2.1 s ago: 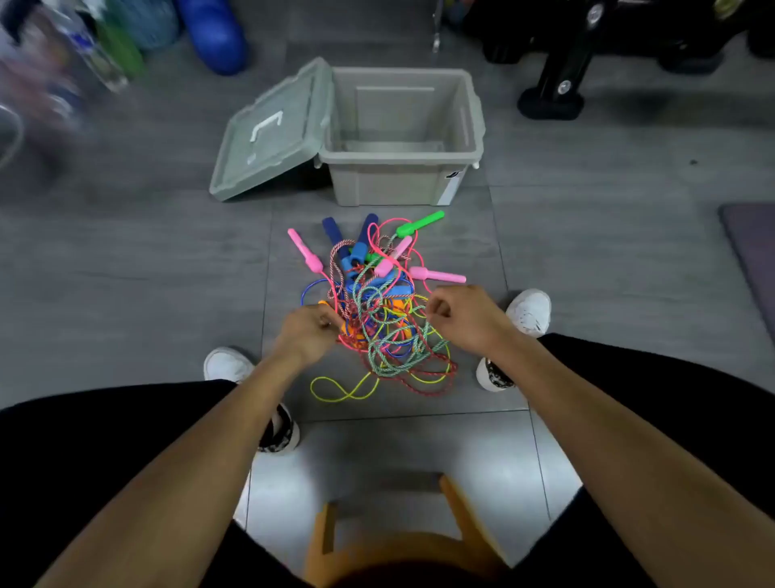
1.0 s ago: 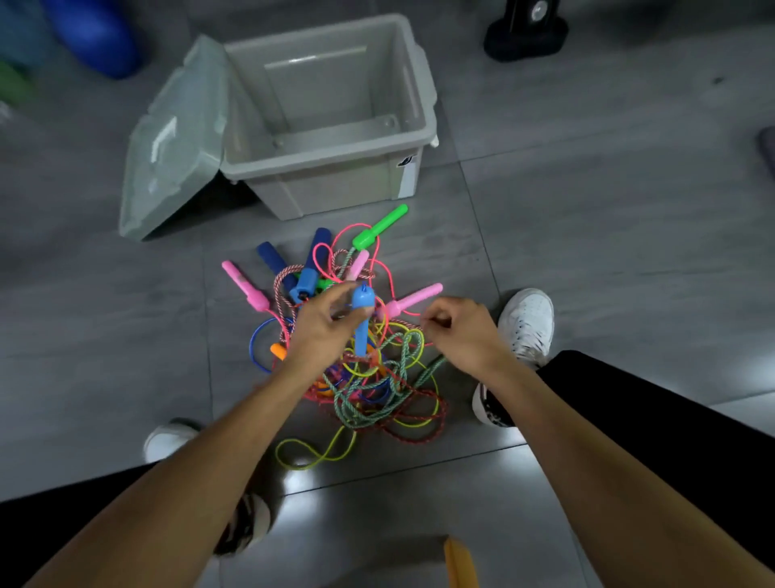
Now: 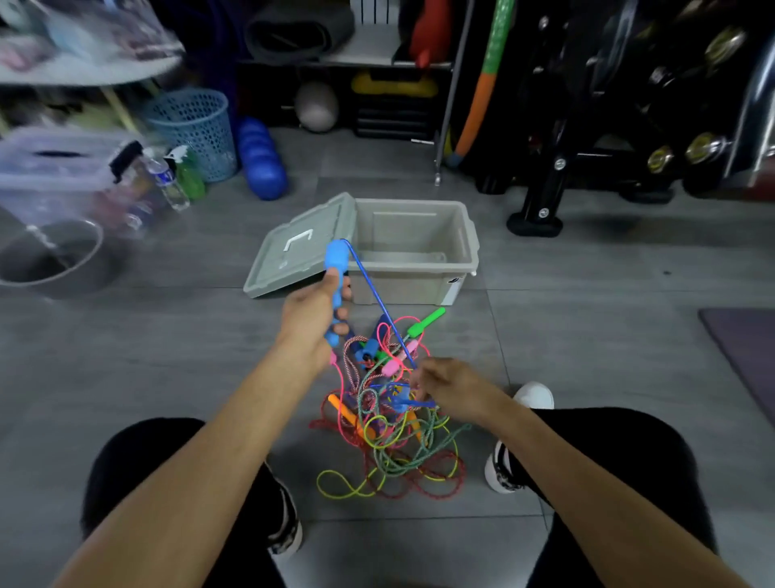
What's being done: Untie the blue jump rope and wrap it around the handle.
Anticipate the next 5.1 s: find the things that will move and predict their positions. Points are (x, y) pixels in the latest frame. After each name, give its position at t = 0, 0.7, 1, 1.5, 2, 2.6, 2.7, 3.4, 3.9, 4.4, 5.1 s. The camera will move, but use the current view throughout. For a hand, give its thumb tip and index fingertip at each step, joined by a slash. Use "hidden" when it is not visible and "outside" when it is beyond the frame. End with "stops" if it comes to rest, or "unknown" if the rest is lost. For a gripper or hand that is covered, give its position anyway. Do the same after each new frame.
blue jump rope with light blue handles: (375, 303) (397, 324) (401, 327) (385, 329) (399, 325) (394, 321) (388, 337) (401, 325) (402, 345) (399, 325) (399, 327)
left hand: (341, 275)/(352, 286) (391, 314)/(398, 301) (401, 331)/(406, 319) (345, 303)/(351, 300) (387, 324)/(387, 305) (357, 301)/(364, 307) (359, 335)/(361, 341) (399, 305)/(403, 312) (361, 338)/(364, 341) (385, 299)/(392, 300) (391, 330)/(394, 317)
right hand: (419, 373)/(414, 391) (420, 329)/(413, 344) (415, 320)/(414, 341) (419, 327)/(412, 345) (419, 303)/(422, 319) (427, 340)/(423, 351) (433, 308)/(425, 318) (417, 317)/(413, 331) (437, 293)/(422, 300) (418, 322)/(416, 338) (419, 311)/(414, 322)

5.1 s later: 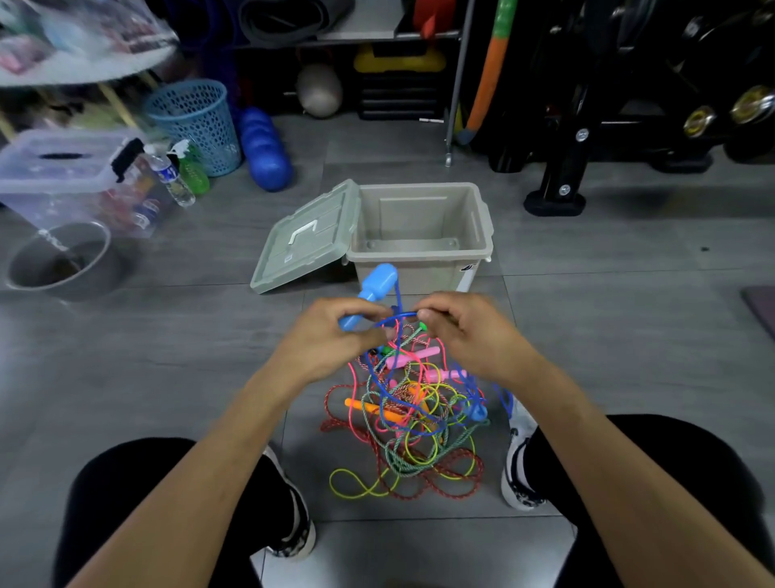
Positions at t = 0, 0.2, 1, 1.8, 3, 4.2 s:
blue jump rope with light blue handles: (400, 330) (407, 328) (397, 330) (390, 343) (403, 333) (395, 315)
left hand: (392, 332)/(395, 317) (396, 315)/(400, 320) (393, 323)/(397, 322) (367, 339)/(371, 321) (400, 328)/(403, 316) (377, 295)/(383, 294)
right hand: (422, 310)/(417, 322) (420, 318)/(419, 338) (411, 304)/(406, 322) (425, 306)/(423, 324) (422, 314)/(421, 318) (422, 325)/(420, 341)

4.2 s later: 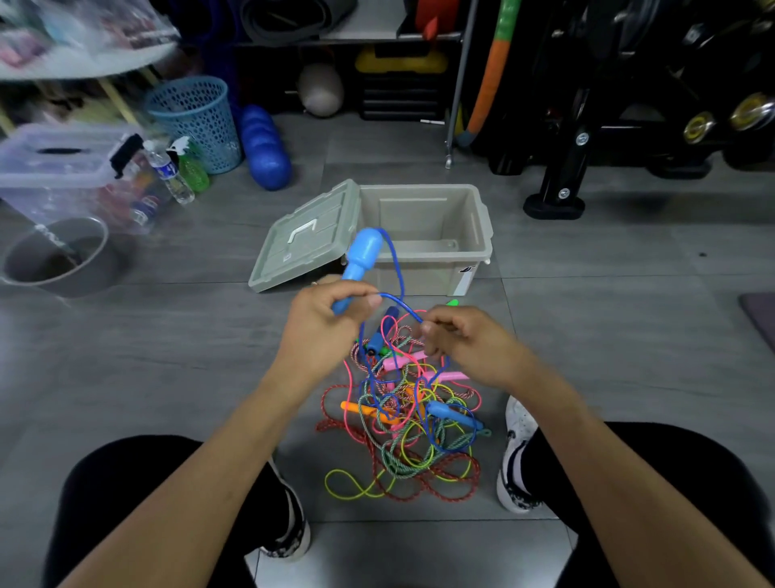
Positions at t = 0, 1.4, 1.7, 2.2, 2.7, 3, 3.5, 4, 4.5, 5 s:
blue jump rope with light blue handles: (394, 315) (388, 354) (393, 331) (366, 349) (400, 336) (380, 340) (396, 343) (373, 353) (389, 324) (380, 340)
left hand: (376, 296)/(382, 294) (344, 337)/(353, 343) (396, 321)/(399, 312) (336, 317)/(344, 325) (397, 323)/(397, 320) (344, 293)/(348, 307) (406, 338)/(406, 332) (341, 330)/(350, 330) (379, 305)/(384, 308) (392, 339)/(391, 320)
right hand: (421, 326)/(418, 342) (441, 290)/(430, 308) (416, 312)/(411, 333) (436, 329)/(431, 348) (421, 317)/(424, 340) (449, 355)/(450, 368) (420, 323)/(422, 345) (429, 329)/(439, 350) (422, 324)/(431, 344) (406, 330)/(411, 349)

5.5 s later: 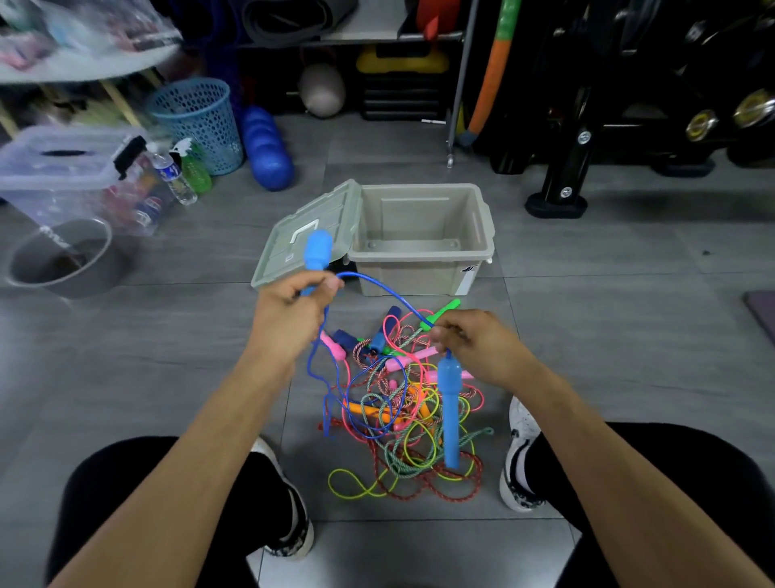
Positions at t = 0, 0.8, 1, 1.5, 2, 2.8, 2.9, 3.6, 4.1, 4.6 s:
blue jump rope with light blue handles: (378, 327) (387, 338) (392, 328) (403, 329) (402, 335) (415, 354) (413, 347) (356, 318) (350, 333) (386, 360)
left hand: (335, 288)/(344, 291) (379, 307)/(387, 312) (379, 306)/(387, 311) (410, 316)/(397, 283) (411, 329)/(411, 329) (432, 370)/(397, 364) (427, 360)/(397, 375) (371, 329)/(365, 322) (368, 330)/(362, 337) (401, 340)/(389, 369)
right hand: (433, 328)/(438, 344) (411, 354)/(416, 328) (408, 340)/(411, 314) (433, 309)/(426, 309) (436, 302)/(451, 306) (430, 296)/(426, 325) (433, 291)/(429, 331) (386, 370)/(390, 385) (373, 406)/(395, 413) (413, 362)/(414, 362)

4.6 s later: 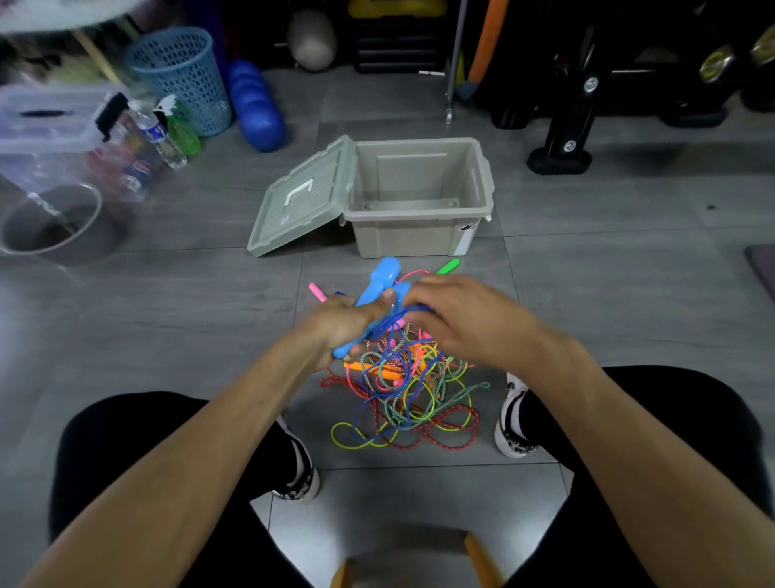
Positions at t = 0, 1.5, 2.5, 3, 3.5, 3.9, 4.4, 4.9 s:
blue jump rope with light blue handles: (381, 309) (387, 301) (338, 281) (409, 329) (428, 353) (351, 266) (412, 338) (429, 362)
left hand: (397, 290)/(385, 320) (383, 327)/(365, 333) (352, 252)/(347, 273) (396, 285)/(397, 323) (416, 378)/(398, 363) (364, 284)/(342, 288) (392, 327)/(384, 336) (419, 354)/(388, 351)
right hand: (408, 309)/(409, 310) (414, 260)/(420, 308) (378, 354)/(373, 352) (412, 299)/(420, 304) (432, 292)/(430, 289) (404, 323)/(413, 342) (408, 316)/(418, 323) (399, 327)/(398, 324)

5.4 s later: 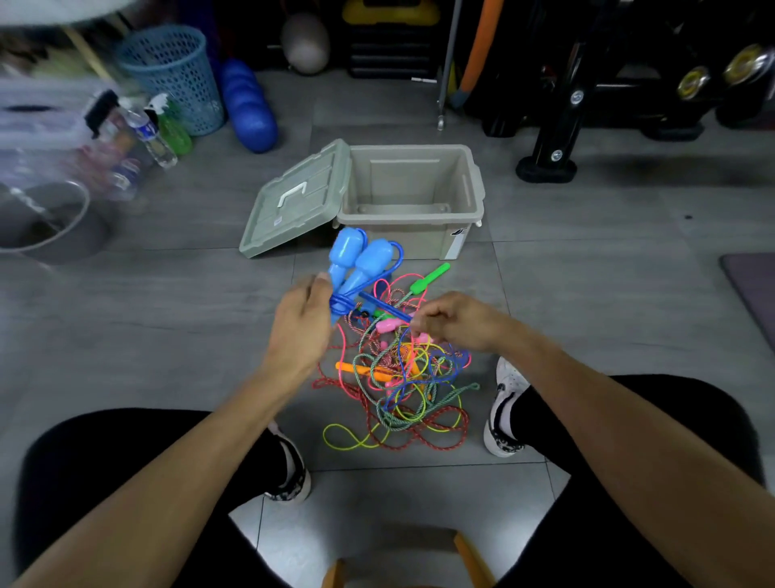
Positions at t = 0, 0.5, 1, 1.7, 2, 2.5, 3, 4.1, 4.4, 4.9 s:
blue jump rope with light blue handles: (355, 279) (406, 348) (388, 330) (415, 345) (412, 355) (355, 287) (405, 357) (358, 295) (411, 350) (402, 335)
left hand: (326, 275)/(332, 302) (390, 328)/(382, 320) (373, 317)/(366, 316) (402, 335)/(392, 329) (414, 357)/(395, 338) (339, 273)/(344, 299) (393, 353)/(392, 334) (362, 290)/(340, 303) (397, 327)/(380, 342) (387, 315)/(375, 344)
right hand: (408, 327)/(413, 343) (409, 305)/(411, 306) (429, 300)/(430, 308) (409, 304)/(420, 310) (411, 312)/(421, 316) (408, 340)/(420, 356) (423, 292)/(425, 300) (382, 376)/(394, 379) (404, 322)/(411, 322) (428, 296)/(430, 303)

